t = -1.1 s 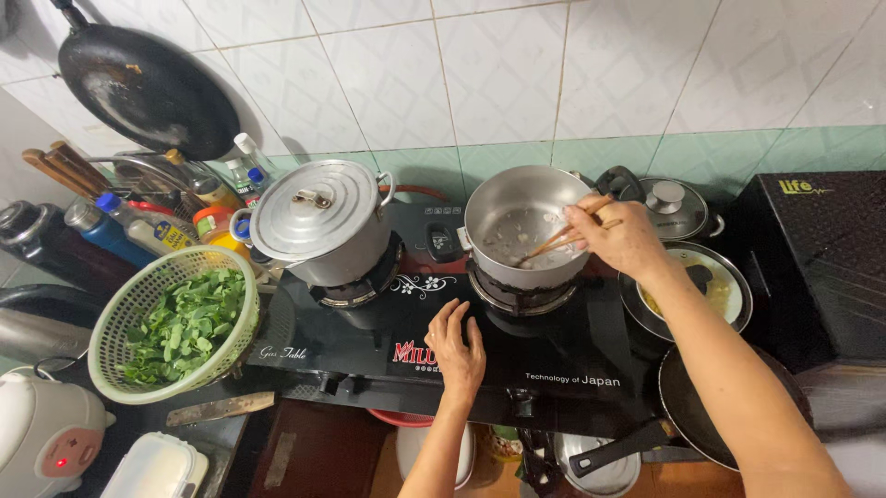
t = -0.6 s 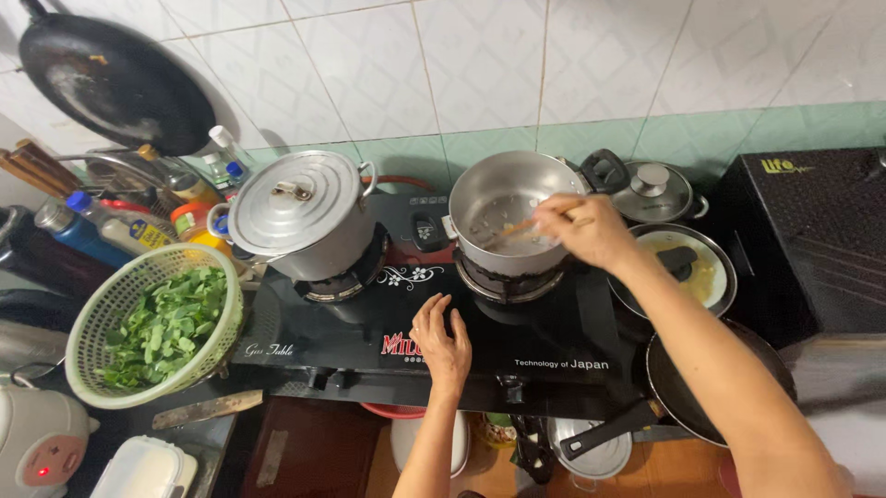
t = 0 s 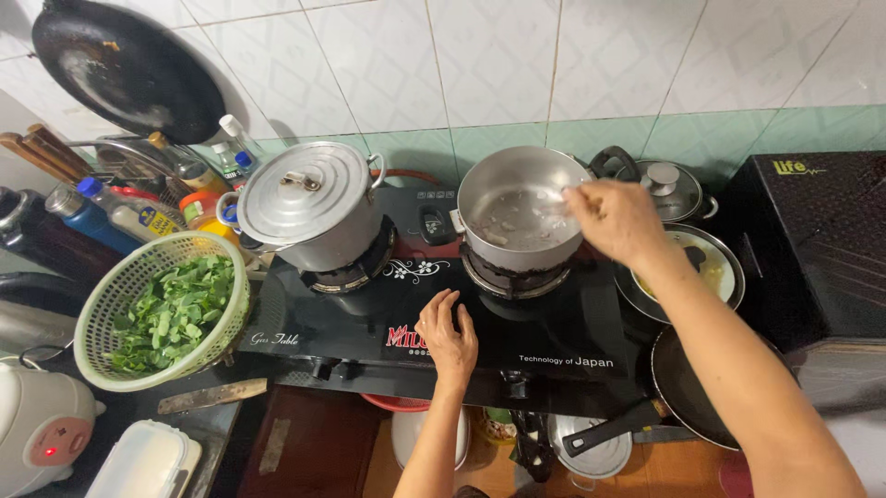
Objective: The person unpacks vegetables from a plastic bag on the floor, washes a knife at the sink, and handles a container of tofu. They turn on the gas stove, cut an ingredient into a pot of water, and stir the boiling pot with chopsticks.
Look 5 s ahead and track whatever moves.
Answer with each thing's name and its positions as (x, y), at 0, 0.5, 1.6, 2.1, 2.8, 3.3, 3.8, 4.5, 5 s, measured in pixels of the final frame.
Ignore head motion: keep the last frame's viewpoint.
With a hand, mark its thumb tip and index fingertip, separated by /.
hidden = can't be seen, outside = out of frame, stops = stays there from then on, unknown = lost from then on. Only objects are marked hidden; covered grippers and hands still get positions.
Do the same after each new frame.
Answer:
pair of wooden chopsticks: (562, 205) (568, 218) (574, 208) (553, 229) (578, 203) (567, 199) (519, 231) (535, 224) (571, 203)
left hand: (462, 306)/(454, 291) (461, 310)/(454, 294) (469, 324)/(465, 304) (444, 280)/(418, 249) (445, 293)/(422, 261) (454, 301)/(432, 268) (459, 314)/(442, 285) (460, 321)/(449, 295) (457, 318)/(447, 293)
right hand: (566, 193)/(566, 202) (566, 196)/(574, 207) (580, 201)/(585, 203) (564, 226)/(565, 228) (579, 185)/(578, 207) (569, 201)/(567, 210) (548, 206)/(540, 218) (554, 190)/(551, 209) (584, 185)/(579, 195)

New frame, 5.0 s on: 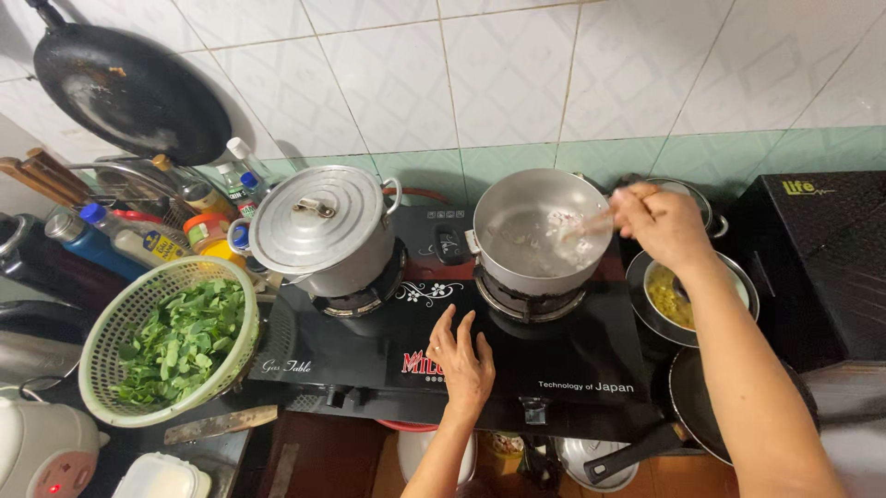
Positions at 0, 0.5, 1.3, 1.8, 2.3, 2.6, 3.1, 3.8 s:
pair of wooden chopsticks: (595, 221) (557, 240) (569, 227) (593, 226) (573, 248) (553, 243) (595, 222) (580, 218)
left hand: (480, 337)/(470, 312) (473, 333)/(461, 310) (469, 336)/(455, 313) stops
right hand: (609, 204)/(603, 213) (573, 209)/(571, 229) (583, 183)/(574, 205) (596, 198)/(598, 215) (592, 220)/(584, 231) (583, 212)/(575, 224) (598, 195)/(596, 214) (589, 220)/(583, 222)

